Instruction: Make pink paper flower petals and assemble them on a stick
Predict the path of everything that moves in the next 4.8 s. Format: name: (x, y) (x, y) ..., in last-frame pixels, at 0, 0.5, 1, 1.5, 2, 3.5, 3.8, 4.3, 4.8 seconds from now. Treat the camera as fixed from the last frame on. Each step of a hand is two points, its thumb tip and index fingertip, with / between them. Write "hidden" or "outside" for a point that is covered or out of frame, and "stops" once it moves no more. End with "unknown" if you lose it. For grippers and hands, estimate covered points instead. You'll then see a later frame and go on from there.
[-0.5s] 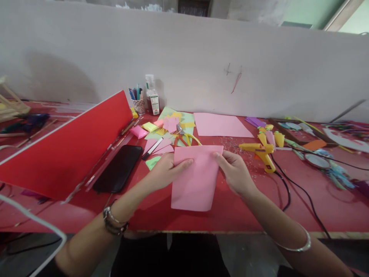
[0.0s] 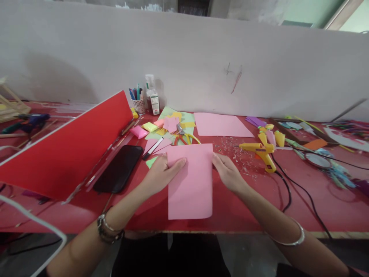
pink paper sheet: (191, 181) (194, 189) (201, 200) (198, 191) (179, 183) (192, 191) (201, 200) (191, 189) (192, 187)
left hand: (185, 161)/(182, 170) (185, 162)/(186, 163) (191, 168)/(178, 176) (188, 161)/(174, 175) (163, 157)/(159, 168) (180, 172)/(169, 185) (190, 177)/(174, 186) (174, 175)/(165, 182) (186, 171)/(180, 175)
right hand: (208, 152)/(213, 168) (200, 161)/(211, 173) (190, 171)/(193, 179) (202, 168)/(205, 174) (228, 160)/(228, 167) (202, 174)/(201, 180) (195, 179)/(198, 185) (221, 170)/(220, 175) (199, 177)/(205, 184)

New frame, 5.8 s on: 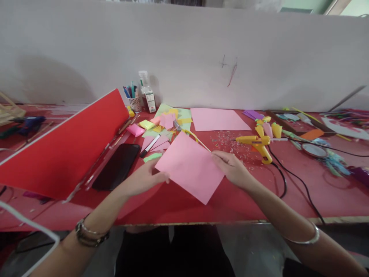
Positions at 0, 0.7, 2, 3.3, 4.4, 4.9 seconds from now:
pink paper sheet: (190, 166) (193, 186) (190, 182) (200, 191) (202, 193) (207, 195)
left hand: (170, 169)/(172, 169) (202, 201)/(187, 188) (191, 182)/(185, 186) (187, 175)/(188, 170) (196, 197)/(195, 177) unknown
right hand: (211, 156)/(214, 165) (179, 203)/(194, 184) (186, 193)/(193, 185) (218, 165)/(219, 164) (222, 188)/(229, 167) (231, 195)/(232, 175)

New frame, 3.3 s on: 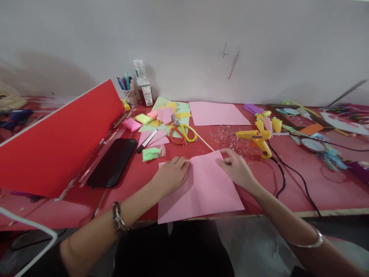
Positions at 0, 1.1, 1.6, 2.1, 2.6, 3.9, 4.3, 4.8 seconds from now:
pink paper sheet: (199, 186) (202, 188) (207, 190) (228, 181) (214, 188) (198, 181) stops
pink paper half sheet: hidden hidden hidden (180, 188) (164, 149) (170, 139) stops
left hand: (187, 170)/(187, 165) (195, 192)/(194, 173) unknown
right hand: (218, 160)/(219, 159) (222, 184)/(229, 162) (231, 191)/(232, 171) (243, 182)/(239, 168) (242, 196)/(222, 175) (203, 180)/(207, 185) (195, 174)/(203, 179) (194, 172)/(203, 177)

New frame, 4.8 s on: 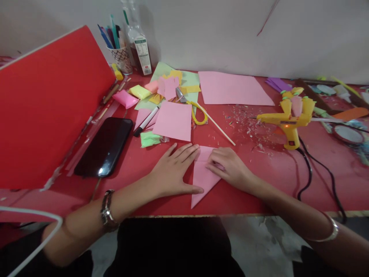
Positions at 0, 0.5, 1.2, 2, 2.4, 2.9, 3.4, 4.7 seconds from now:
right hand: (204, 164)/(214, 169) (203, 164)/(213, 168) (204, 164)/(212, 169) (204, 163)/(211, 168) (204, 164)/(210, 168) (204, 163)/(210, 168) (204, 163)/(210, 168) (239, 182)/(224, 175)

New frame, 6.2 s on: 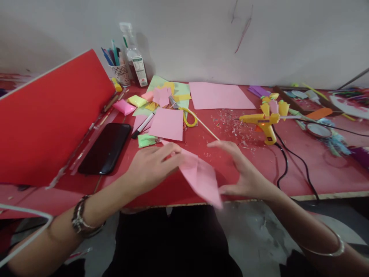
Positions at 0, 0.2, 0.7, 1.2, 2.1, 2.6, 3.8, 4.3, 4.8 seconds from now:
pink paper sheet: (197, 173) (194, 183) (194, 175) (194, 168) (195, 161) (195, 165) (194, 168) (192, 168) (205, 174)
left hand: (177, 157)/(180, 159) (179, 156)/(182, 163) (180, 189)/(189, 181) (187, 183)/(183, 182) (180, 175)/(194, 169) (179, 178)/(194, 178) (154, 188)/(176, 184) (155, 193)/(177, 182) (192, 184)/(195, 169)
right hand: (212, 183)/(209, 147) (215, 178)/(201, 176) (206, 182)/(202, 184) (202, 181)/(200, 184) (198, 173)/(204, 177) (198, 172)/(203, 176) (233, 179)/(214, 178) (201, 174)/(190, 163) (209, 159)/(201, 170)

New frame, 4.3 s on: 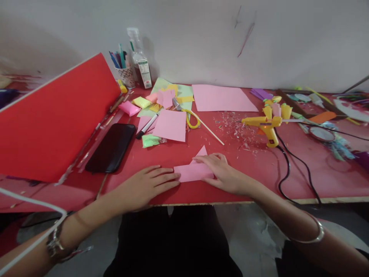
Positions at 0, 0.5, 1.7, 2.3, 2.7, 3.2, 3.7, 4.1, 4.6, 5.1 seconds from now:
pink paper sheet: (194, 168) (207, 175) (210, 173) (210, 171) (209, 172) stops
small pink paper strip: hidden hidden hidden hidden hidden hidden (224, 168) (235, 168) (203, 118) (169, 95)
left hand: (158, 193)/(180, 182) (195, 184)/(198, 170) (195, 169)/(198, 155) (194, 170)/(199, 155) (195, 169)/(199, 157) (195, 169)/(199, 159) (193, 170)/(199, 157) (194, 170)/(199, 157) (201, 173)/(194, 155) (198, 172)/(199, 155)
right hand: (203, 175)/(192, 163) (211, 161)/(203, 171) (212, 157)/(207, 159) (216, 163)/(212, 161) (219, 165)/(215, 165) (222, 170)/(216, 172) (230, 171)/(223, 174) (238, 172)/(232, 173) (208, 130)/(202, 129) (180, 104)/(174, 100)

